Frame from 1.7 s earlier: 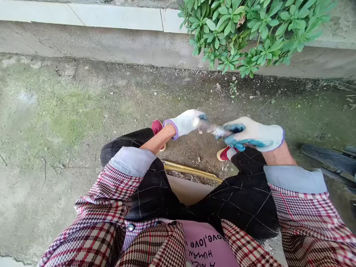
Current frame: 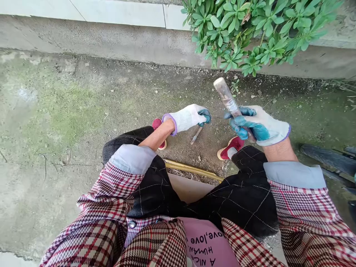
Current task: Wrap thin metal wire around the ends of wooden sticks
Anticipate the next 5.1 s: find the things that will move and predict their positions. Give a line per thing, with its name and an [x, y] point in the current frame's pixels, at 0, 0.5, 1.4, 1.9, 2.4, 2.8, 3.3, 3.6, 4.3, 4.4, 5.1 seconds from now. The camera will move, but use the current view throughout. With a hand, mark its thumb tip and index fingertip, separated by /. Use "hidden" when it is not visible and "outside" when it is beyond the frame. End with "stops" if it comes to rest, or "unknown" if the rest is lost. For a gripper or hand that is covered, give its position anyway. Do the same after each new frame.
thick wooden stick: [234, 110] [207, 138] [224, 109] [211, 136] [232, 106] [211, 135] [226, 108] [220, 120] [237, 102] stops
thin metal wire: [221, 113] [209, 133] [219, 114] [209, 130] [222, 111] [210, 130] [219, 110] [216, 119] [224, 109] stops
left hand: [205, 120]/[206, 123] [205, 121]/[204, 125] [210, 124]/[214, 126] [204, 119]/[204, 122] unknown
right hand: [229, 122]/[226, 120] [215, 143]/[217, 143] [222, 119]/[223, 119] [221, 140]/[223, 140] [227, 116]/[226, 115] [220, 140]/[222, 140] [221, 118]/[224, 117] [218, 131]/[220, 128] [233, 114]/[229, 110] [232, 116]/[228, 111] [231, 116]/[227, 111]

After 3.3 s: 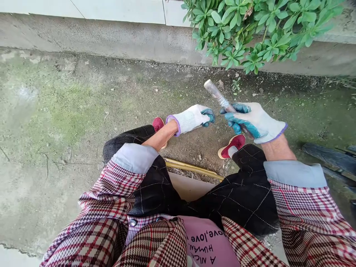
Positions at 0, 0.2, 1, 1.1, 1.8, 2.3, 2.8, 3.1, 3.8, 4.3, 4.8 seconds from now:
thick wooden stick: [227, 106] [221, 118] [238, 100] [238, 101] [237, 102] [242, 98] [214, 132] [225, 118] [210, 136] [222, 108] [214, 134]
thin metal wire: [220, 108] [217, 118] [225, 107] [225, 107] [225, 107] [225, 105] [211, 127] [219, 118] [211, 131] [219, 111] [213, 129]
left hand: [208, 120]/[212, 123] [209, 120]/[209, 122] [215, 110]/[215, 111] [213, 111]/[214, 112] [214, 113]/[210, 112] [209, 115]/[212, 115] [206, 121]/[207, 123] [212, 124]/[214, 127] [208, 122]/[209, 124] [212, 121]/[217, 121] [208, 121]/[209, 122]
right hand: [222, 117]/[225, 115] [219, 129]/[221, 126] [234, 113]/[231, 109] [233, 114]/[230, 110] [232, 114]/[228, 110] [237, 107]/[233, 104] [222, 139]/[222, 137] [222, 124]/[226, 125] [221, 141]/[222, 141] [224, 119]/[232, 119] [223, 140]/[226, 139]

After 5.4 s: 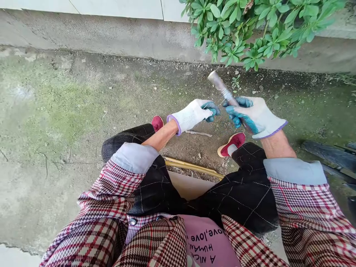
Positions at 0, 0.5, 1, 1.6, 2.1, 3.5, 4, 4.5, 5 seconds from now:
thick wooden stick: [230, 100] [212, 135] [228, 101] [212, 132] [221, 122] [220, 64] [221, 70] [250, 60] [215, 112]
thin metal wire: [222, 103] [212, 127] [221, 106] [211, 126] [217, 120] [219, 58] [221, 68] [243, 63] [221, 105]
thin wooden stick: [199, 133] [199, 140] [196, 140] [198, 140] [200, 139] [212, 129] stops
left hand: [211, 114]/[217, 115] [207, 115]/[206, 118] [212, 122]/[218, 123] [207, 116]/[208, 120] [210, 115]/[208, 119] [228, 59]/[217, 61] [236, 68]/[223, 73] [235, 73]/[232, 76] [222, 94]/[220, 96]
right hand: [225, 110]/[228, 109] [222, 139]/[226, 138] [223, 112]/[226, 111] [220, 139]/[221, 137] [225, 128]/[226, 127] [231, 84]/[230, 75] [227, 89]/[225, 83] [253, 65]/[242, 84] [226, 117]/[230, 124]

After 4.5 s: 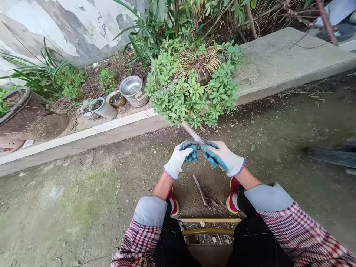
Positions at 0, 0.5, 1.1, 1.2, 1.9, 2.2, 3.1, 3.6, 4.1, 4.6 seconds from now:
thick wooden stick: [199, 141] [195, 175] [204, 141] [203, 142] [203, 153] [202, 141] [201, 151] [202, 143] [199, 168] [203, 140]
thin metal wire: [197, 142] [199, 168] [202, 145] [200, 146] [200, 154] [199, 146] [198, 152] [199, 146] [196, 163] [200, 145]
thin wooden stick: [200, 190] [201, 190] [195, 190] [194, 190] [191, 190] [191, 189] [193, 189] [189, 188] stops
left hand: [195, 149]/[196, 147] [196, 159]/[196, 159] [200, 158]/[202, 157] [197, 157]/[198, 158] [196, 159]/[196, 160] [195, 158]/[198, 157] [194, 158]/[197, 158] [196, 156]/[199, 156] [191, 155]/[193, 156] [196, 159]/[200, 159]
right hand: [201, 146]/[204, 152] [204, 178]/[212, 180] [205, 146]/[206, 151] [206, 149]/[205, 152] [209, 158]/[212, 160] [204, 148]/[207, 152] [207, 156]/[211, 158] [204, 150]/[206, 153] [208, 171]/[212, 173] [204, 147]/[209, 151]

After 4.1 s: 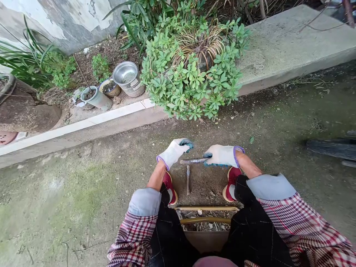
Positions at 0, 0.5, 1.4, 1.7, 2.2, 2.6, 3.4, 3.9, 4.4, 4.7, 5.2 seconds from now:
thick wooden stick: [197, 160] [202, 132] [203, 141] [202, 137] [201, 157] [201, 135] [203, 151] [205, 136] [203, 153] [202, 134] [194, 164]
thin metal wire: [195, 155] [199, 137] [199, 143] [198, 140] [197, 154] [198, 139] [199, 151] [199, 138] [199, 152] [198, 138] [194, 158]
thin wooden stick: [188, 179] [188, 179] [188, 179] [188, 179] [188, 179] [188, 179] [188, 179] [185, 180] [183, 179] [183, 178] [177, 176]
left hand: [190, 148]/[192, 148] [195, 152]/[199, 151] [194, 151]/[196, 151] [195, 150]/[196, 150] [192, 152]/[195, 152] [196, 150]/[199, 149] [192, 152]/[194, 153] [191, 148]/[194, 148] [191, 150]/[193, 152] [192, 149]/[197, 149] [191, 150]/[194, 151]
right hand: [207, 163]/[211, 164] [204, 139]/[208, 143] [209, 148]/[212, 149] [205, 145]/[206, 147] [209, 160]/[211, 160] [205, 141]/[208, 144] [210, 155]/[212, 155] [206, 144]/[203, 145] [209, 157]/[211, 157] [203, 140]/[206, 143] [203, 168]/[208, 167]

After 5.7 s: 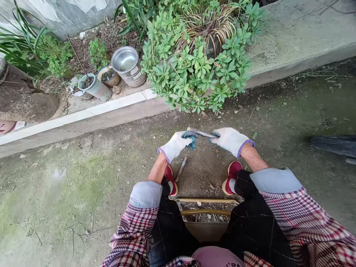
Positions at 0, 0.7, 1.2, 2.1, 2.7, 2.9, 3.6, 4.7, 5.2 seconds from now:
thick wooden stick: [205, 134] [218, 120] [205, 139] [203, 133] [203, 130] [199, 160] [206, 127] [204, 131] [205, 132]
thin metal wire: [200, 134] [205, 128] [202, 138] [201, 135] [199, 133] [198, 154] [201, 132] [203, 136] [202, 135]
thin wooden stick: [181, 169] [181, 169] [181, 169] [181, 169] [181, 169] [181, 169] [186, 160] hidden [194, 164]
left hand: [193, 141]/[198, 139] [200, 142]/[199, 143] [194, 141]/[194, 140] [199, 144]/[199, 144] [194, 142]/[196, 142] [194, 147]/[196, 145] [196, 140]/[199, 136] [200, 149]/[202, 152] [197, 147]/[201, 145]
right hand: [211, 141]/[214, 142] [215, 126]/[213, 126] [210, 146]/[208, 147] [204, 142]/[209, 143] [205, 138]/[211, 140] [210, 162]/[215, 161] [207, 137]/[213, 139] [204, 143]/[209, 144] [204, 142]/[208, 143]

